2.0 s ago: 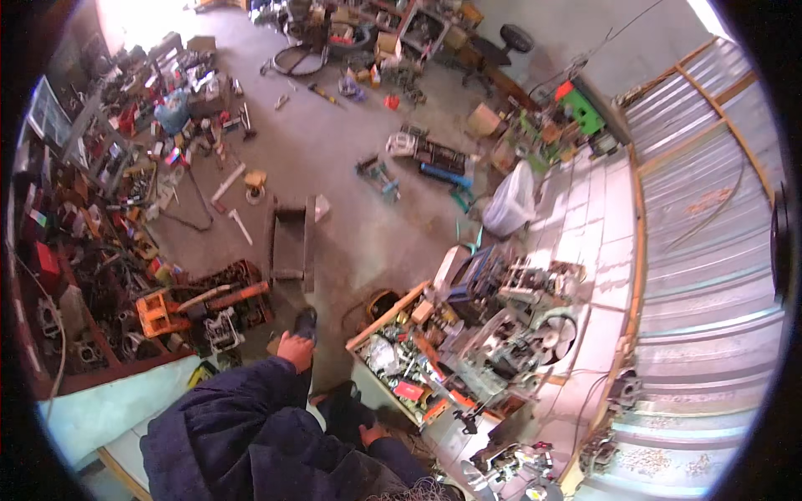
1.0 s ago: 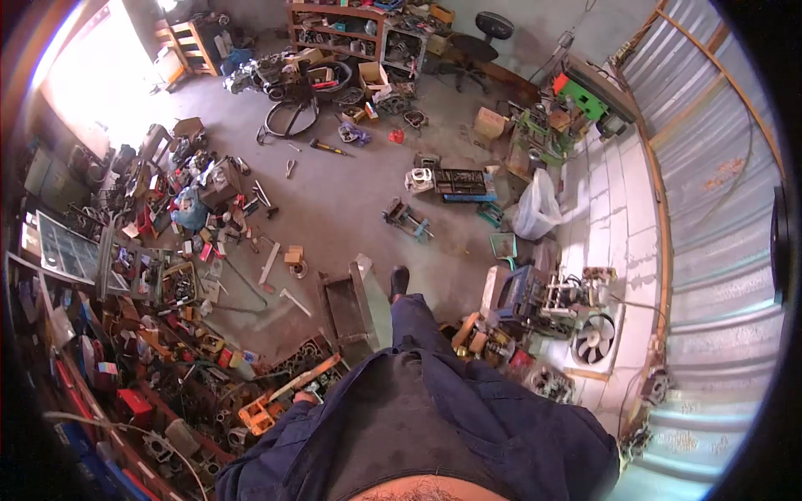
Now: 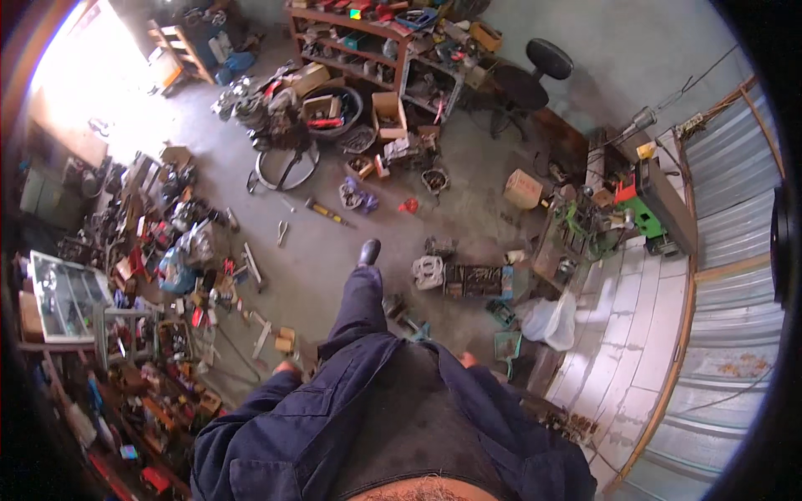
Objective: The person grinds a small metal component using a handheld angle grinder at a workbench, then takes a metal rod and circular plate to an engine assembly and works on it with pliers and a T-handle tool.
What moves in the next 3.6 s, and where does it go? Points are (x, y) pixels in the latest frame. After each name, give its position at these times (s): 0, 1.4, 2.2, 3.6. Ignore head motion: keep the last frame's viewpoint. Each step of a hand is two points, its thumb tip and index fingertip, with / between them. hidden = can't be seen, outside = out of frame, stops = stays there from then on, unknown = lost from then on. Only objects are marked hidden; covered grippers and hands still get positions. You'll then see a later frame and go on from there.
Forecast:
left hand: (301, 371)/(295, 370) (438, 120)/(428, 123) (534, 72)/(529, 75) (585, 68)/(580, 69)
right hand: (451, 357)/(457, 356) (552, 169)/(551, 173) (537, 77)/(537, 86) (587, 109)/(586, 118)

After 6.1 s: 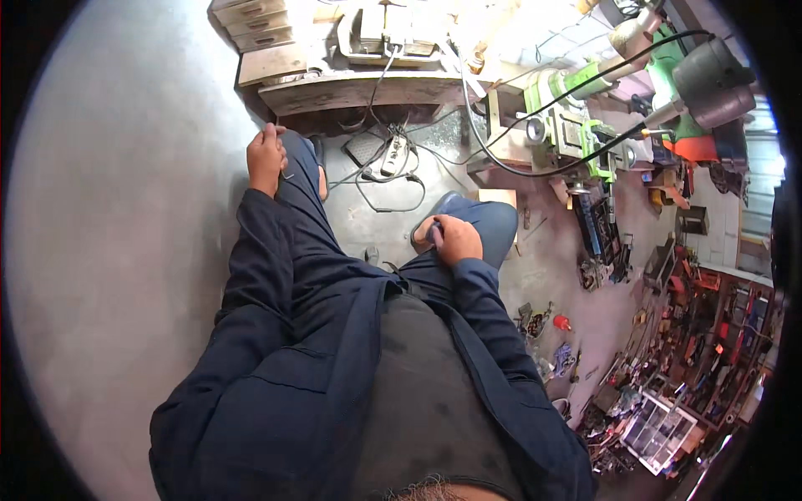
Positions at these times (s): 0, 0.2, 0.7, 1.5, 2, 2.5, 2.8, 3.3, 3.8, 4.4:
thin bent metal rod: (281, 168) (253, 210) (196, 329) (191, 326) (208, 301) (199, 310) (184, 343) (194, 354) (203, 359) (246, 200)
black swivel office chair: (372, 257) (372, 257) (272, 341) (259, 342) (272, 333) (262, 339) (258, 352) (251, 350) (254, 344) (363, 236)
left hand: (273, 122)/(286, 131) (250, 166)/(258, 171) (198, 332)/(204, 345) (198, 325)/(198, 333) (216, 307)/(209, 312) (206, 315)/(200, 315) (194, 339)/(200, 337) (187, 334)/(189, 345) (194, 331)/(194, 343) (259, 185)/(247, 199)
right hand: (434, 228)/(436, 220) (424, 221)/(428, 216) (432, 210)/(440, 202) (424, 208)/(431, 202) (431, 197)/(437, 193) (424, 196)/(430, 190) (418, 200)/(423, 194) (410, 217)/(419, 213) (416, 198)/(422, 200) (405, 194)/(408, 195)

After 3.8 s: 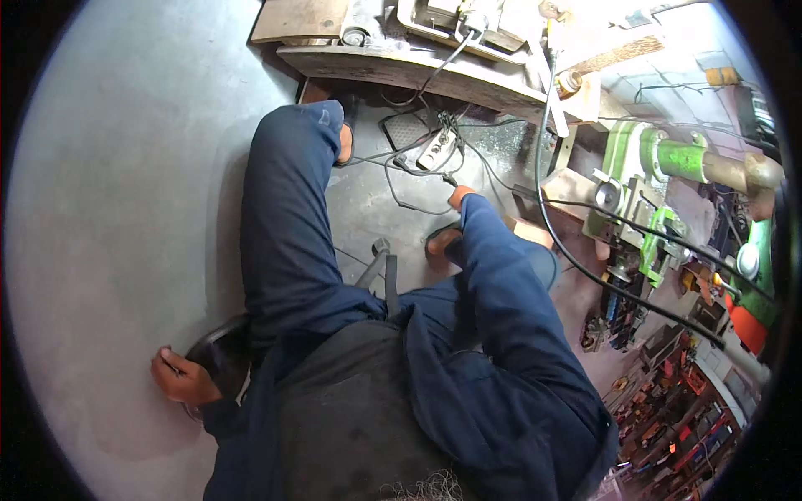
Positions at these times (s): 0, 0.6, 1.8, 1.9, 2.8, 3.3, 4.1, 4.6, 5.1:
yellow angle grinder: (480, 14) (480, 14) (480, 14) (480, 14) (480, 14) outside (460, 88) (456, 69) (476, 65)
thin bent metal rod: (172, 366) (235, 196) (253, 165) (256, 164) (271, 159) (283, 152) hidden hidden hidden
black swivel office chair: (223, 353) (371, 278) stops
black power plug: (450, 180) (437, 182) (421, 167) (419, 167) (428, 161) stops
left hand: (165, 340)/(166, 346) (254, 178)/(238, 191) (257, 165)/(252, 166) (258, 165)/(254, 166) (271, 159)/(267, 163) (287, 152)/(279, 155) (355, 166)/(335, 159) (424, 143)/(411, 107) (392, 120)/(388, 98)
right hand: (448, 204)/(454, 208) (439, 191)/(442, 192) (427, 166)/(427, 170) (426, 166)/(426, 170) (409, 160)/(410, 156) (463, 10)/(499, 19) (457, 88)/(441, 84) (468, 52)/(460, 46) (460, 46)/(505, 49)

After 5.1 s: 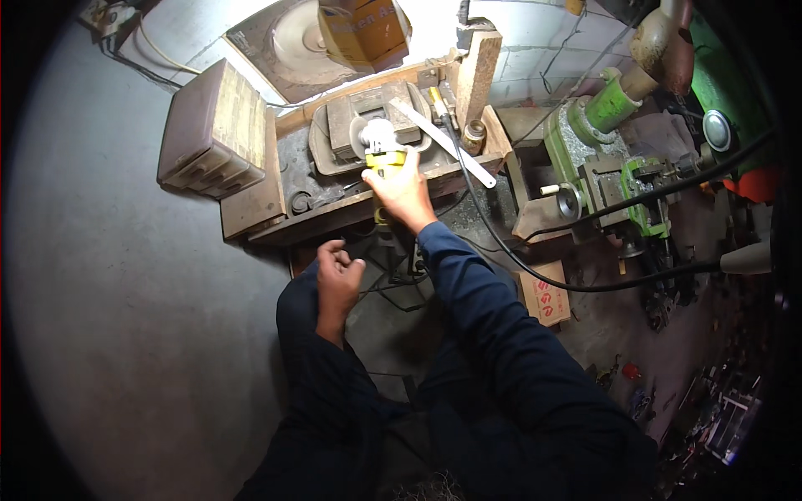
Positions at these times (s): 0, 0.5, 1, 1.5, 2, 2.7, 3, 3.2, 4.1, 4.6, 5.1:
yellow angle grinder: (390, 178) (399, 163) (388, 166) (382, 170) (385, 168) (386, 172) stops
thin bent metal rod: hidden (333, 209) (337, 200) (336, 206) (339, 204) (335, 185) stops
left hand: (353, 258)/(342, 242) (327, 182)/(330, 180) (334, 182)/(339, 180) (332, 186)/(339, 185) (340, 187)/(343, 185) (336, 187)/(333, 186) (331, 188)/(328, 187) stops
right hand: (366, 173)/(406, 147) (381, 173)/(414, 141) (371, 182)/(399, 145) (369, 187)/(392, 148) (370, 186)/(394, 148) (368, 187)/(392, 149) (368, 190)/(389, 154) stops

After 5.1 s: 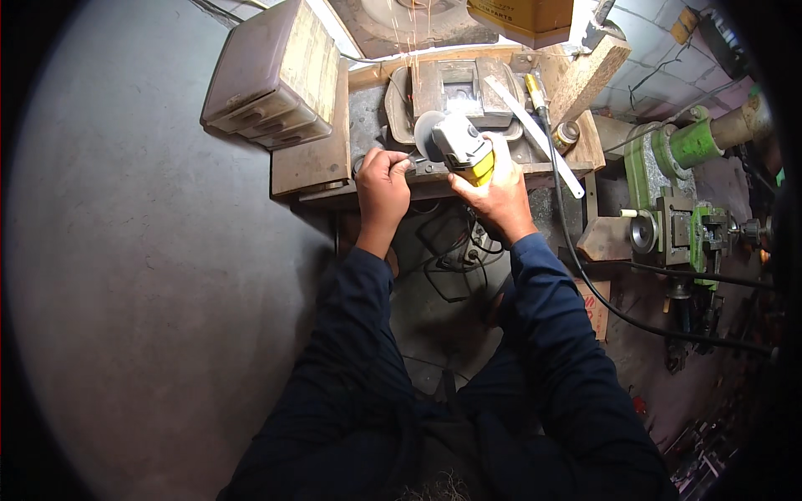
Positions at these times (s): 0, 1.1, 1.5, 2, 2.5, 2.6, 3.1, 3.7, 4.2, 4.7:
thin bent metal rod: (409, 159) (409, 184) (410, 186) (408, 185) (401, 172) (403, 184) (413, 186) (413, 163) (415, 185) (414, 186)

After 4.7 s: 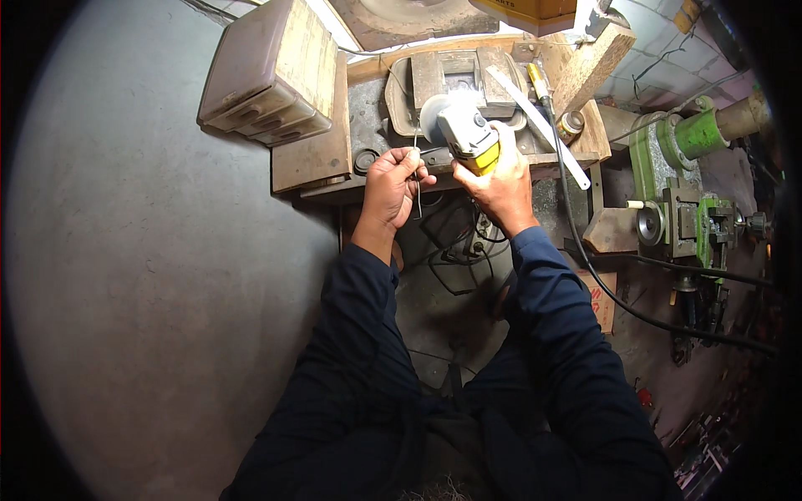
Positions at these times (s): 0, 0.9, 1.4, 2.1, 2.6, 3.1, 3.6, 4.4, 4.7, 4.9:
thin bent metal rod: (417, 179) (419, 181) (416, 152) (414, 149) (411, 179) (409, 178) (415, 156) stops

